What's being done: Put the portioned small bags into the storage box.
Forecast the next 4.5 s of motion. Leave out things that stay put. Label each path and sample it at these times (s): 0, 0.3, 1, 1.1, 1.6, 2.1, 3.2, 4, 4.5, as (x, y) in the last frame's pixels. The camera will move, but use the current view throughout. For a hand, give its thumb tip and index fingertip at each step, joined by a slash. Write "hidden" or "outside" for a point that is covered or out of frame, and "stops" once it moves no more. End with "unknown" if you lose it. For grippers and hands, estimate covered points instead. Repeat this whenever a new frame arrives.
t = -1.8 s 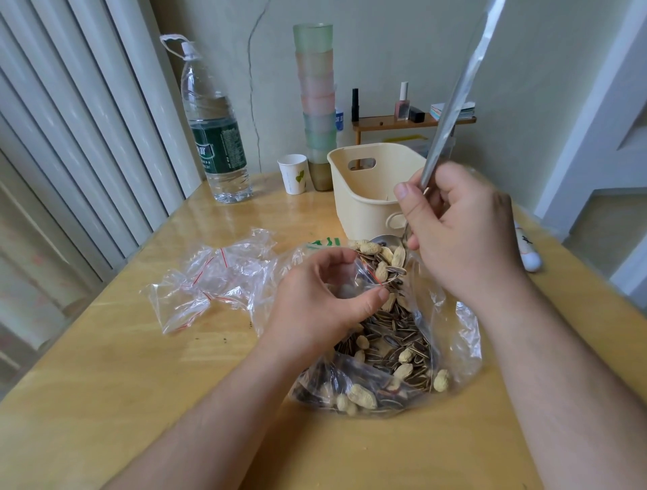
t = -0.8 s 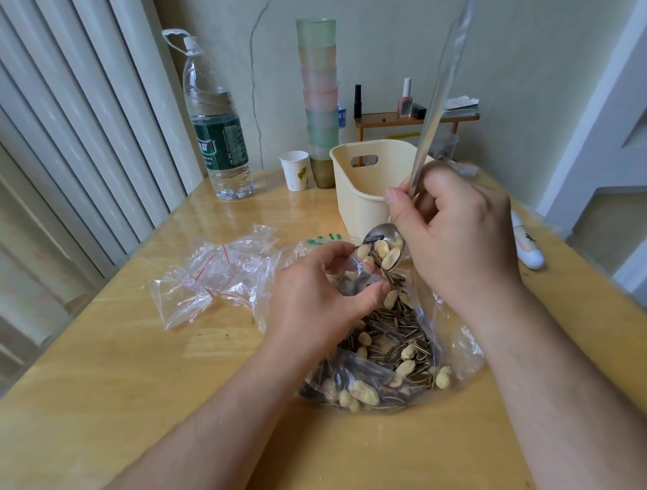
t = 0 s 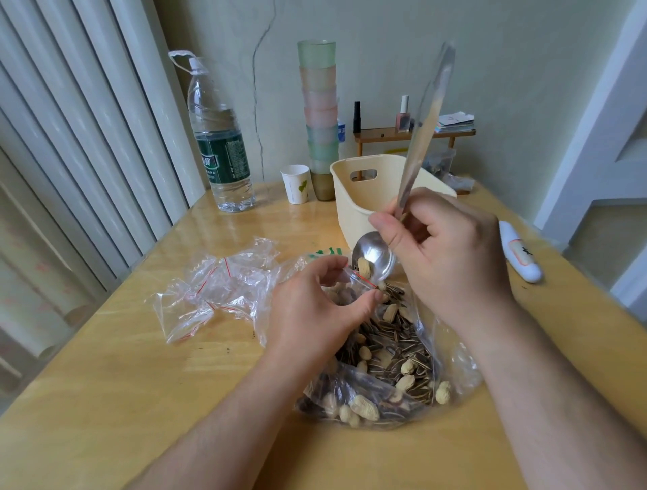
long metal spoon: (412, 170) (412, 184) (386, 235) (368, 236) (374, 236) (374, 236) (477, 161) (406, 169) (450, 170)
small clear zip bag: (354, 290) (353, 289) (315, 269) (311, 263) (310, 263) (309, 263) (341, 274) (357, 283) (333, 271)
left hand: (381, 290)/(348, 254) (382, 290)/(352, 257) (333, 258)/(309, 241) (328, 252)/(304, 236) (328, 253)/(304, 236) (327, 251)/(301, 234) (359, 278)/(332, 246) (379, 280)/(347, 239) (356, 261)/(323, 234)
right hand: (383, 209)/(396, 220) (385, 211)/(391, 220) (375, 254)/(403, 275) (362, 260)/(389, 277) (367, 259)/(390, 276) (360, 259)/(373, 269) (437, 181)/(439, 194) (384, 199)/(396, 209) (418, 197)/(428, 215)

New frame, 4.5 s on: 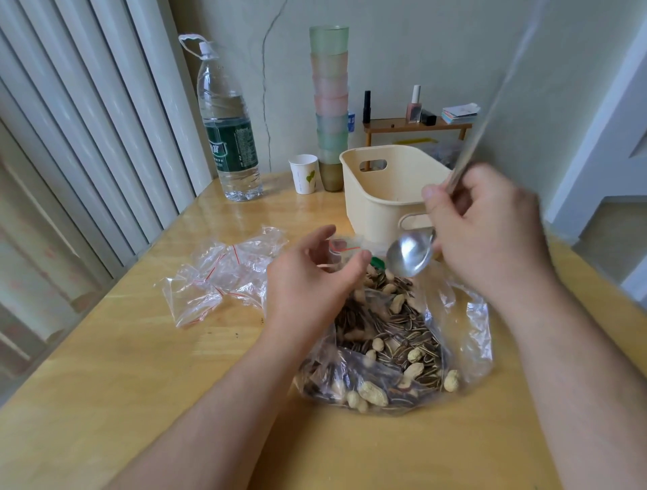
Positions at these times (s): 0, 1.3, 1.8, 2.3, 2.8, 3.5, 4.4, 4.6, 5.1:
long metal spoon: (467, 157) (475, 174) (462, 152) (503, 161) (418, 217) (421, 217) (493, 166) (507, 167) (393, 270)
small clear zip bag: (344, 259) (348, 261) (373, 280) (361, 274) (318, 252) (320, 252) (374, 285) (367, 283) (348, 272)
left hand: (367, 249)/(334, 222) (368, 259)/(341, 227) (396, 281)/(364, 226) (387, 269)/(355, 225) (331, 231)/(310, 212) (337, 234)/(304, 207) (395, 277)/(345, 212) (387, 269)/(331, 212) (367, 257)/(315, 200)
right hand: (433, 184)/(442, 203) (438, 199)/(445, 213) (423, 181)/(429, 195) (454, 166)/(453, 184) (395, 235)/(405, 250) (393, 236)/(397, 244) (441, 173)/(437, 185) (458, 177)/(460, 193) (367, 277)/(373, 280)

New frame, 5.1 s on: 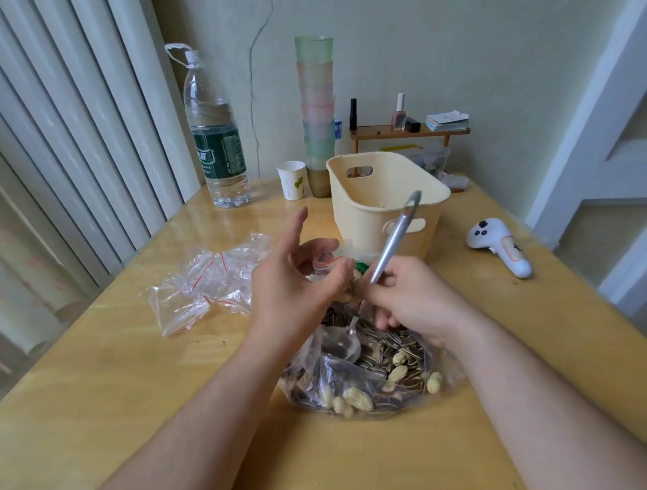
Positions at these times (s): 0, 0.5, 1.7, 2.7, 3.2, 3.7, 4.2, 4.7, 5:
long metal spoon: (376, 276) (369, 316) stops
small clear zip bag: (334, 278) (344, 270) (347, 274) (348, 292) (336, 281) (347, 283) (353, 278) (358, 276) (353, 279)
left hand: (351, 263)/(300, 208) (359, 262)/(304, 199) (337, 260)/(347, 271) (348, 274)/(359, 281) (327, 259)/(329, 263) (337, 256)/(339, 267) (332, 252)/(341, 260) (345, 270)/(347, 260) (341, 269)/(341, 265)
right hand: (352, 282)/(359, 285) (365, 249)/(373, 256) (346, 288)/(342, 267) (353, 291)/(360, 272) (370, 272)/(366, 256) (363, 260)/(366, 256) (358, 251)/(358, 251) (366, 246)/(363, 246) (357, 247)/(355, 250)

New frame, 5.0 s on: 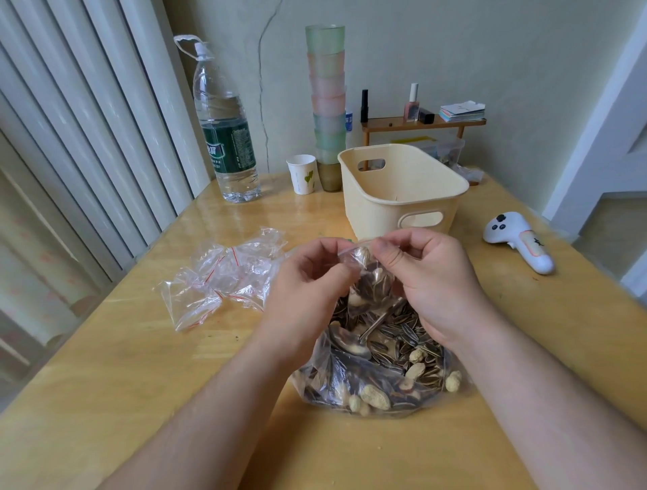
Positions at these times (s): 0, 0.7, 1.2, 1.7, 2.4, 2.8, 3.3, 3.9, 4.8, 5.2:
small clear zip bag: (369, 275) (371, 277) (370, 274) (355, 277) (365, 268) (357, 267) (353, 274) (359, 278) stops
left hand: (357, 264)/(357, 260) (355, 252)/(360, 254) (359, 253)/(338, 223) (344, 255)/(330, 227) (342, 249)/(346, 255) (333, 245)/(339, 249) (334, 245)/(345, 254) (345, 250)/(355, 258) (353, 253)/(364, 258) (351, 252)/(363, 258)
right hand: (374, 241)/(371, 245) (379, 242)/(379, 242) (377, 243)/(375, 242) (370, 255)/(369, 251) (379, 245)/(376, 243) (380, 248)/(380, 244) (367, 254)/(368, 254) stops

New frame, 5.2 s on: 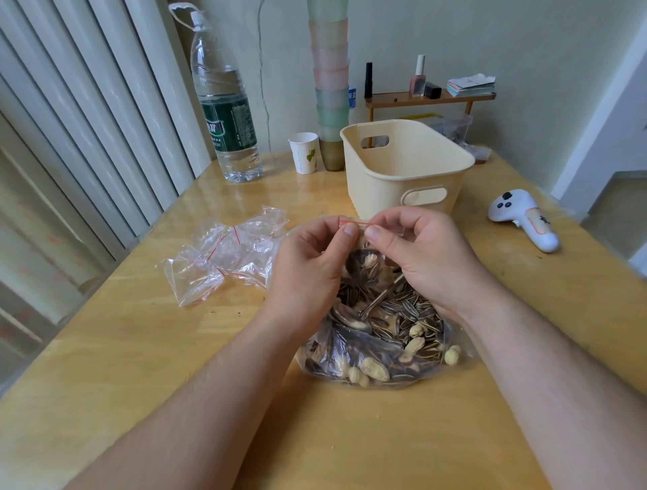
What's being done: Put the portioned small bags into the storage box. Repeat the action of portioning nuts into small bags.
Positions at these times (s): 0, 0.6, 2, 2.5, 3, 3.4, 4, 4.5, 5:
small clear zip bag: (364, 258) (358, 251) (402, 129) hidden hidden hidden hidden hidden hidden
small clear zip bag: (194, 278) (194, 278) (194, 278) (194, 278) (194, 278) (201, 277) (350, 215) (356, 233) (361, 240)
left hand: (352, 228)/(365, 233) (342, 226)/(349, 232) (373, 244)/(367, 193) (362, 246)/(369, 214) (336, 230)/(353, 215) (194, 271)/(198, 244) (335, 220)/(342, 200) (338, 243)/(337, 206) (374, 249)/(363, 250)
right hand: (365, 229)/(365, 231) (374, 225)/(377, 230) (422, 103)/(417, 115) (412, 141)/(403, 133) (353, 240)/(355, 253) (352, 248)/(351, 255) (372, 206)/(360, 209) (374, 232)/(367, 226) (364, 235)/(366, 228)

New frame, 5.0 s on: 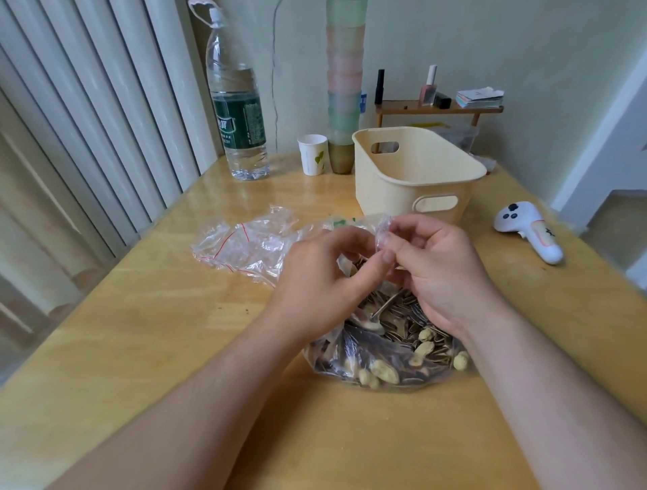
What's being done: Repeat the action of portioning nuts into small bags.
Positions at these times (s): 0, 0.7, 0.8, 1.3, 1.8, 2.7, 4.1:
long metal spoon: (391, 299) (391, 299) (391, 299) (391, 299) (391, 299) (405, 280) (406, 203)
small clear zip bag: (378, 242) (382, 247) (382, 236) (376, 246) (377, 260) (369, 258) (325, 244)
left hand: (390, 252)/(378, 252) (395, 285)/(371, 209) (381, 269)/(359, 206) (334, 239)/(346, 230) (407, 292)/(387, 222) (393, 274)/(368, 226) (348, 243)/(325, 211)
right hand: (378, 238)/(382, 231) (393, 241)/(388, 224) (399, 240)/(395, 220) (387, 250)/(385, 236) (386, 259)/(379, 236) (408, 260)/(431, 290) (392, 229)/(400, 242)

